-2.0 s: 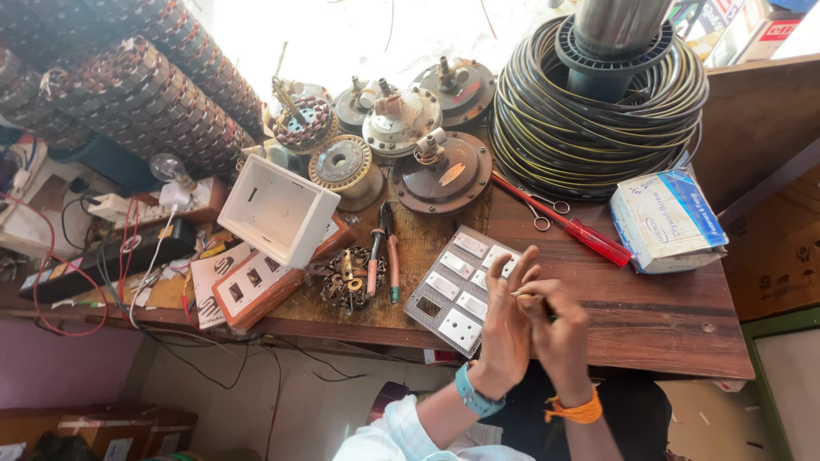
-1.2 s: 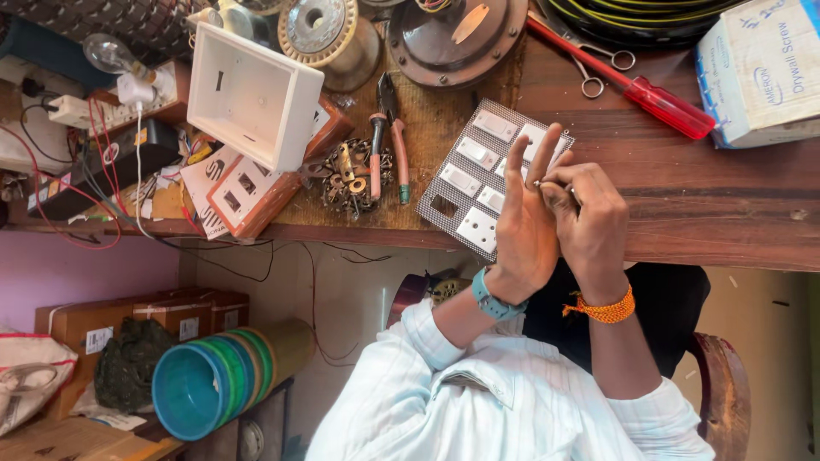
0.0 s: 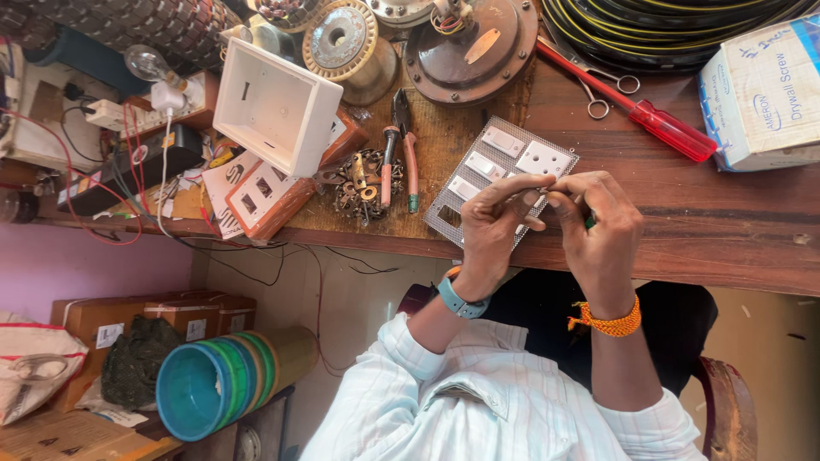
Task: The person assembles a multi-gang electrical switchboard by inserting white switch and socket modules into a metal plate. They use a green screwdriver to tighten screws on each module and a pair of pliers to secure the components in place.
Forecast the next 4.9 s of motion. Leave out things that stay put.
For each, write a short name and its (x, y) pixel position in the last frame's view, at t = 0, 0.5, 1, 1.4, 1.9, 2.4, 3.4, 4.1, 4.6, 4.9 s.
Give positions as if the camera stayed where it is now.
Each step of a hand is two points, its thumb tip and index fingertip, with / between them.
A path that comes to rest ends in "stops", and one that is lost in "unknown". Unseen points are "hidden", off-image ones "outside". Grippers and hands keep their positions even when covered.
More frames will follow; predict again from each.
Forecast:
switchboard plate with white switches and sockets: (497, 183) (497, 183) (497, 183) (504, 195) (507, 214) (505, 301) (480, 317) (492, 310) (511, 314) (515, 317)
green screwdriver: (589, 220) hidden hidden hidden (667, 223) hidden hidden (586, 304) hidden hidden
small metal screw: (543, 192) (547, 198) (606, 174) (632, 180) (641, 186) (526, 262) (490, 277) hidden hidden hidden
left hand: (534, 194)/(540, 176) (542, 191)/(533, 190) (551, 107)/(538, 111) (501, 131)/(484, 104) (499, 155)/(496, 140) (518, 261)/(522, 239) (487, 269)/(494, 254) (501, 276)/(492, 253) (498, 284)/(493, 263) (492, 286)/(491, 267)
right hand: (544, 192)/(557, 185) (551, 201)/(559, 194) (606, 177)/(618, 175) (640, 178)/(642, 179) (644, 188)/(647, 190) (527, 264)/(541, 261) (495, 276)/(506, 278) (555, 277)/(557, 276) (553, 324)/(543, 310) (555, 330)/(547, 309)

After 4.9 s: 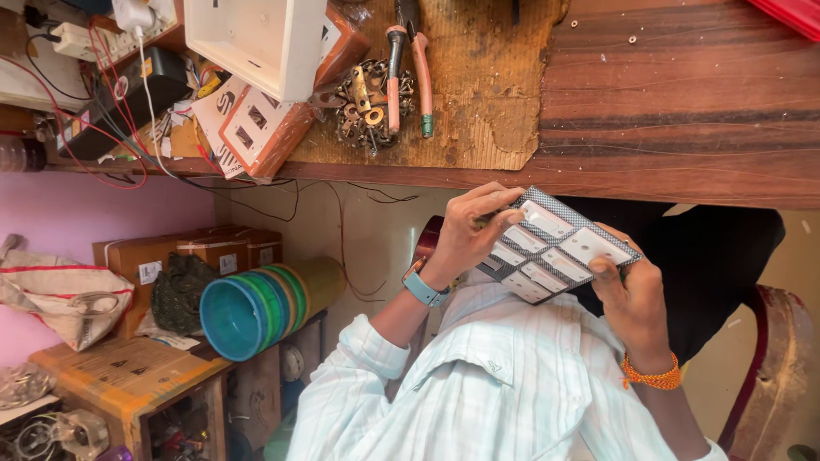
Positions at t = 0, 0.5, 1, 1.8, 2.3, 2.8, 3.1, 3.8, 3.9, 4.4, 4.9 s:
switchboard plate with white switches and sockets: (548, 248) (551, 258) (553, 258) (562, 243) (560, 247) (556, 254) (554, 257) (558, 253) (561, 252) (559, 266) (568, 257)
green screwdriver: hidden hidden hidden hidden (668, 275) (624, 228) hidden hidden hidden hidden hidden
left hand: (521, 215)/(521, 191) (522, 234)/(522, 203) (529, 232)/(531, 207) (558, 206)/(553, 176) (571, 204)/(567, 176) (578, 213)/(581, 178) (573, 217)/(579, 186) (585, 207)/(597, 188) (589, 207)/(596, 190) (600, 233)/(609, 203) (611, 221)/(619, 195)
right hand: (596, 264)/(587, 235) (581, 281)/(587, 245) (587, 281)/(592, 248) (609, 259)/(590, 266) (615, 250)/(643, 208) (593, 239)/(602, 208) (590, 246)/(603, 220) (605, 250)/(620, 225) (602, 254)/(620, 230) (600, 264)/(622, 251) (611, 251)/(625, 225)

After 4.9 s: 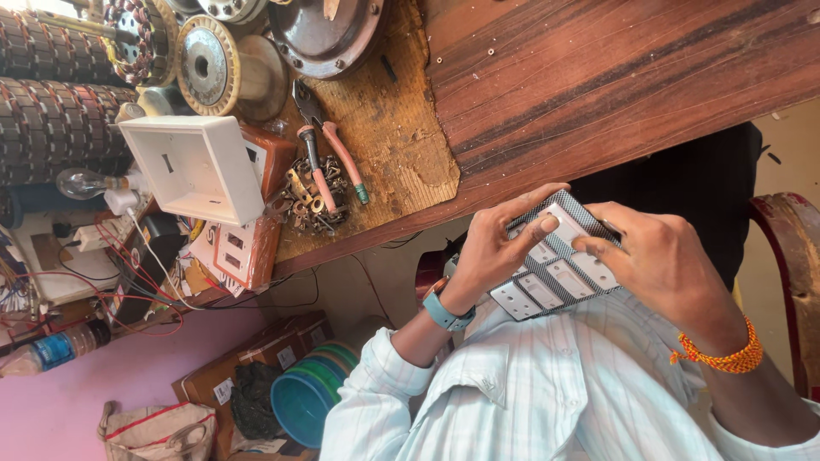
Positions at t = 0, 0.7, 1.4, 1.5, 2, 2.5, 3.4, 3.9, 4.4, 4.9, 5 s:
switchboard plate with white switches and sockets: (551, 259) (549, 262) (577, 267) (578, 265) (570, 264) (523, 236) (499, 268) (502, 264) (503, 266) stops
green screwdriver: hidden hidden (674, 276) (675, 282) (648, 292) (602, 275) (582, 215) (543, 224) (499, 234) (494, 215) (488, 233)
left hand: (558, 222)/(562, 190) (552, 227)/(553, 201) (583, 233)/(587, 203) (583, 234)/(604, 199) (568, 233)/(593, 204) (510, 218)/(519, 168) (502, 223)/(503, 182) (507, 215)/(496, 191) stops
right hand: (580, 243)/(585, 212) (574, 255)/(588, 226) (622, 273)/(636, 236) (623, 277)/(635, 238) (605, 278)/(621, 239) (602, 267)/(601, 239) (569, 207)/(625, 172) (526, 227)/(554, 194) (500, 240)/(488, 216) (484, 222)/(491, 196) (489, 240)/(478, 229)

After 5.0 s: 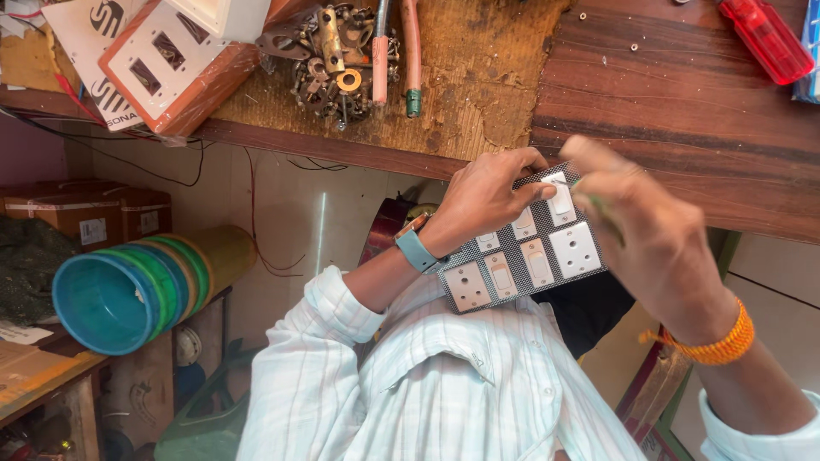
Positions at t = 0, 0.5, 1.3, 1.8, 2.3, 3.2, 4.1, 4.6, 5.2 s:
switchboard plate with white switches and sockets: (520, 243) (519, 243) (519, 246) (522, 245) (528, 249) (458, 188) (514, 189) stops
green screwdriver: (592, 202) (587, 188) (642, 263) (617, 266) (668, 281) (788, 75) hidden hidden hidden
left hand: (553, 193)/(542, 169) (554, 192)/(546, 170) (557, 229)/(534, 178) (561, 226)/(537, 173) (562, 235)/(539, 177) (463, 145)/(508, 118) (509, 128)/(539, 130) (524, 128)/(540, 121) (524, 127)/(540, 120)
right hand: (576, 209)/(593, 192) (563, 198)/(593, 148) (613, 255)/(683, 238) (598, 263)/(613, 257) (633, 276)/(665, 255) (650, 26)/(670, 36) (553, 126)/(554, 112) (559, 131)/(562, 118) (557, 137)/(565, 128)

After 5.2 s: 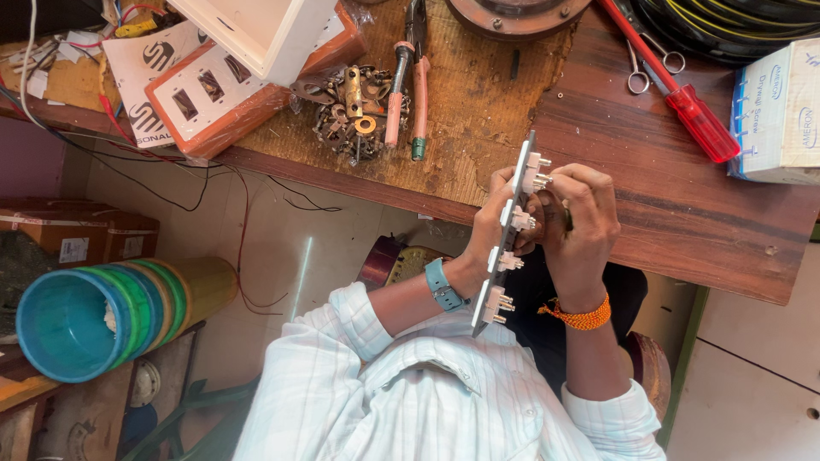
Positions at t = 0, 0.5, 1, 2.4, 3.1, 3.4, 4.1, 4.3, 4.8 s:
switchboard plate with white switches and sockets: (507, 233) (501, 228) (498, 224) (501, 225) (498, 221) (518, 231) (559, 258) (552, 259) (553, 266)
green screwdriver: hidden (590, 197) (580, 190) hidden (579, 185) (626, 245) (590, 319) (565, 345) (626, 337)
left hand: (515, 179)/(527, 175) (505, 178)/(521, 181) (495, 171)/(523, 196) (497, 169)/(522, 199) (493, 165)/(522, 200) (511, 174)/(518, 176) (554, 219)/(562, 201) (553, 213)/(557, 193) (563, 224)/(569, 208)
right hand: (543, 188)/(550, 180) (570, 199)/(544, 171) (568, 201)/(546, 170) (531, 180)/(535, 166) (554, 197)/(542, 173) (596, 230)/(590, 184) (609, 307)/(608, 274) (578, 334)/(583, 322) (632, 332)/(666, 325)

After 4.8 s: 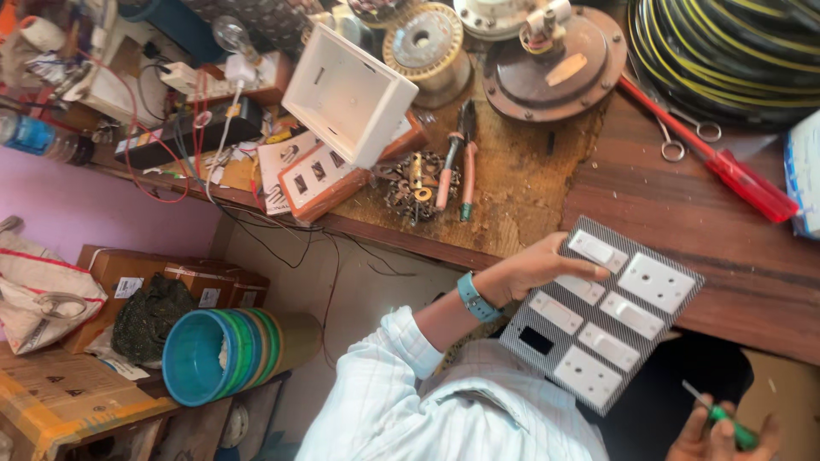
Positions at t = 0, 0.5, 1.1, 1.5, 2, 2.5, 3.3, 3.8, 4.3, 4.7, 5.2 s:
switchboard plate with white switches and sockets: (600, 314) (600, 302) (594, 299) (596, 301) (596, 303) (597, 301) (596, 302) (595, 299) (597, 301) (598, 300) (591, 297)
green screwdriver: (723, 417) (747, 324) (697, 276) (673, 258) (677, 253) (668, 255) (668, 259) (668, 258) (670, 263) (658, 255) (668, 255)
right hand: (727, 409)/(780, 408) (720, 316)/(806, 312) (668, 269)/(705, 256) (654, 272)/(674, 236) (659, 264)/(680, 221) (649, 259)/(680, 237) (651, 262)/(683, 250) (645, 271)/(668, 243) (638, 265)/(674, 238) (638, 265)/(666, 229) (646, 257)/(684, 226)

